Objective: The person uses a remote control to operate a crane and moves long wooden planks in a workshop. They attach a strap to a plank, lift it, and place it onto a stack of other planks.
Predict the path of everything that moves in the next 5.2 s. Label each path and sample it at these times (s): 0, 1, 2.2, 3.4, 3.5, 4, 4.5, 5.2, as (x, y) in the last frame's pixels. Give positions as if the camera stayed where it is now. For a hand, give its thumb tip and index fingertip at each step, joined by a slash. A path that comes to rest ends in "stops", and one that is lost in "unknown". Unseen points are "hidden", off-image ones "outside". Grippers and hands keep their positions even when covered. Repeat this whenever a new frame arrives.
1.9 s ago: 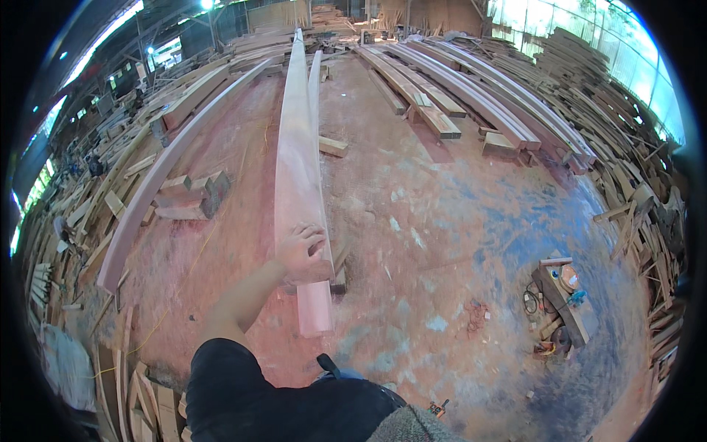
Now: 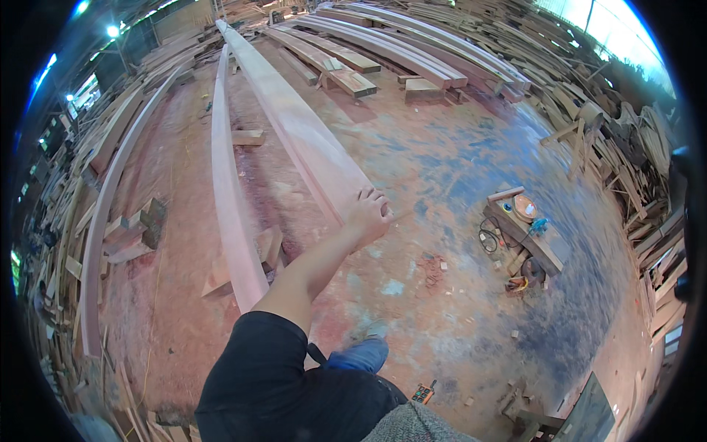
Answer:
long pinkish wooden beam: (300, 127) (365, 100) (425, 100) (467, 98) (469, 97) (479, 90) (477, 83) (449, 64)
orange crane remote control: (423, 394) (490, 329) (512, 219) (533, 197) (532, 200) (533, 202) (531, 199) (515, 168)
left hand: (388, 211)/(386, 202) (433, 180)/(429, 172) (464, 171)/(460, 163) (504, 162)/(499, 155) (507, 161)/(502, 154) (516, 153)/(510, 148) (512, 136)/(506, 132) (484, 108)/(478, 105)
right hand: (409, 403)/(416, 408) (484, 330)/(486, 331) (510, 220)/(512, 217) (535, 194)/(532, 196) (536, 197)/(531, 200) (536, 200)/(531, 202) (534, 196)/(529, 198) (516, 165)/(512, 169)

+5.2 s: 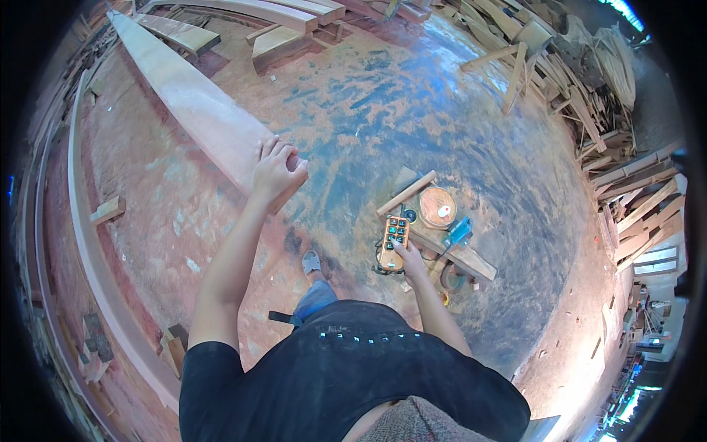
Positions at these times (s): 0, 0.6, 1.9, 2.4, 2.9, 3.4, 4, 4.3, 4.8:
long pinkish wooden beam: (199, 103) (164, 89) (151, 83) (154, 75) (192, 106) (203, 70) (215, 52) (225, 52) (215, 16)
orange crane remote control: (394, 242) (356, 199) (340, 145) (336, 141) (319, 151) (324, 151) (340, 152) (359, 132) (386, 127)
left hand: (303, 163)/(294, 152) (252, 134)/(246, 126) (192, 157)/(192, 144) (191, 133)/(192, 122) (202, 90)/(201, 84) (212, 59)/(210, 55) (228, 42)/(226, 38) (234, 41)/(231, 37) (234, 51)/(233, 43)
right hand: (395, 242)/(392, 238) (358, 197)/(357, 194) (339, 142)/(338, 144) (328, 140)/(337, 140) (309, 146)/(325, 151) (313, 145)/(330, 151) (332, 144)/(340, 152) (351, 125)/(357, 133) (380, 121)/(381, 127)

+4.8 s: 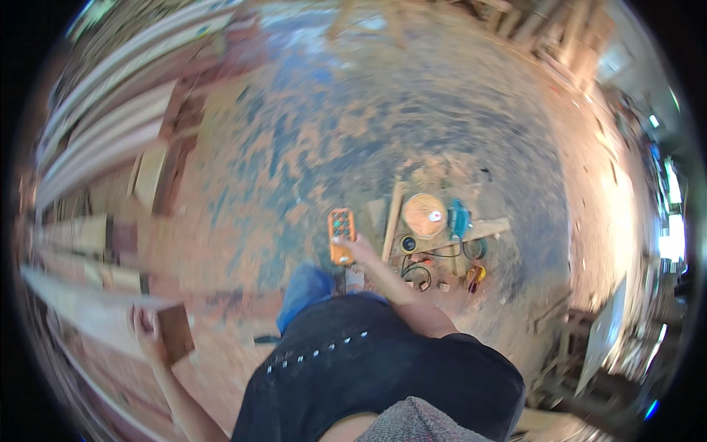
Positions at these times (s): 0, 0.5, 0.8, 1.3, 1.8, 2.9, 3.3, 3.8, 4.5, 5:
long pinkish wooden beam: (99, 314) (86, 295) (82, 280) (69, 207) (75, 128) (132, 24) (149, 10) (167, 0) (177, 1) (180, 3)
orange crane remote control: (342, 235) (318, 186) (290, 141) (282, 120) (332, 72) (310, 22) (304, 19) (311, 14) (326, 16) (321, 9)
left hand: (151, 317)/(140, 308) (167, 319)/(148, 315) (163, 309)/(147, 304) (133, 231)/(121, 225) (110, 144)/(103, 147) (170, 17)/(161, 22) outside outside outside outside
right hand: (334, 239)/(337, 234) (311, 187)/(312, 184) (285, 142)/(287, 141) (277, 123)/(278, 123) (327, 70)/(328, 72) (308, 23)/(308, 24) (302, 19)/(302, 21) (309, 14)/(309, 17) (324, 16)/(324, 18) (318, 9)/(319, 12)

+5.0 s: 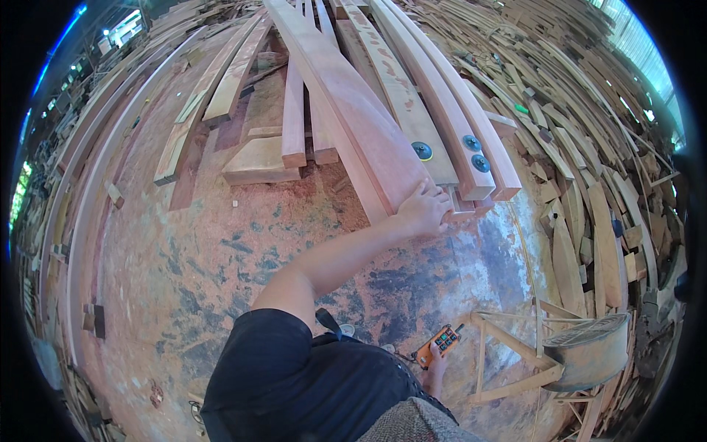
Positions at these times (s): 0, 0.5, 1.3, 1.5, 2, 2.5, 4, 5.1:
long pinkish wooden beam: (353, 116) (360, 107) (429, 103) (437, 101) (462, 105) (475, 107) (447, 124) (513, 111)
orange crane remote control: (437, 346) (444, 319) (504, 210) (508, 189) (519, 182) (529, 192) (512, 228) (533, 216)
left hand: (443, 227)/(448, 209) (445, 216)/(452, 204) (469, 191)/(476, 181) (480, 189)/(483, 176) (498, 185)/(506, 173) (509, 194)/(517, 182) (492, 231)/(499, 218) (528, 194)/(532, 186)
right hand: (432, 345)/(435, 342) (438, 318)/(446, 315) (497, 214)/(505, 202) (501, 192)/(505, 179) (515, 183)/(515, 173) (527, 193)/(526, 185) (508, 231)/(509, 222) (531, 218)/(529, 212)

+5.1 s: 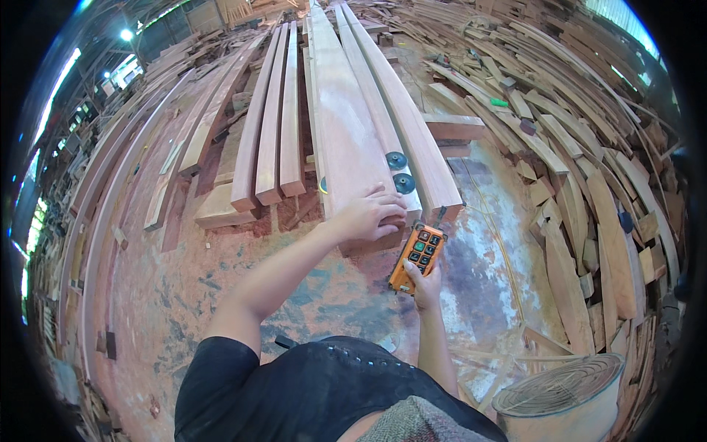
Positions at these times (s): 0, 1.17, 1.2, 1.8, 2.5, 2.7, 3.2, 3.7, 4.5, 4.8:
long pinkish wooden beam: (345, 122) (448, 112) (450, 113) (467, 119) (477, 127) (478, 125) (488, 121) (502, 116) (538, 117) (552, 124)
orange crane remote control: (418, 257) (481, 295) (480, 296) (472, 309) (477, 311) (480, 309) (498, 289) (534, 263) (588, 204) (593, 202)
left hand: (394, 231)/(403, 216) (517, 198)/(524, 187) (520, 198)/(527, 188) (544, 202)/(545, 199) (551, 215)/(551, 215) (550, 214)/(549, 216) (556, 208)/(558, 205) (567, 200)/(569, 192) (594, 194)/(586, 189) (598, 194)/(591, 190)
right hand: (406, 262)/(416, 250) (477, 296)/(483, 292) (477, 297)/(483, 293) (468, 309)/(474, 304) (474, 311)/(477, 308) (476, 308)/(482, 305) (495, 287)/(498, 285) (532, 259)/(536, 261) (587, 202)/(588, 203) (592, 199)/(592, 199)

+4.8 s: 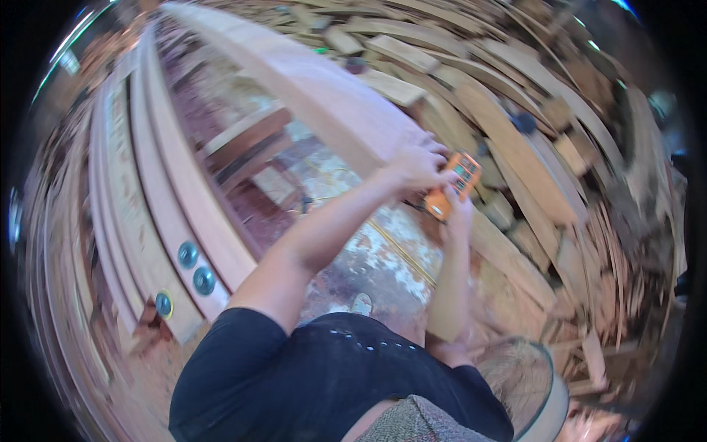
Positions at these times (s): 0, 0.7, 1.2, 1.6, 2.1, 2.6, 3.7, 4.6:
long pinkish wooden beam: (326, 97) (309, 84) (281, 79) (271, 90) (279, 102) (270, 75) (277, 38) (299, 50)
orange crane remote control: (452, 186) (467, 183) (461, 193) (448, 198) (430, 193) (420, 176) (400, 108) (388, 105)
left hand: (455, 180)/(443, 164) (466, 179)/(454, 167) (459, 189)/(449, 179) (445, 195)/(433, 182) (403, 180)/(399, 156) (340, 132)/(331, 106) (312, 87)/(278, 87) (349, 121)/(321, 113)
right hand: (447, 186)/(450, 177) (471, 186)/(467, 176) (464, 195)/(461, 185) (451, 201)/(448, 189) (431, 197)/(429, 188) (424, 177)/(419, 172) (400, 97)/(393, 105) (386, 94)/(379, 104)

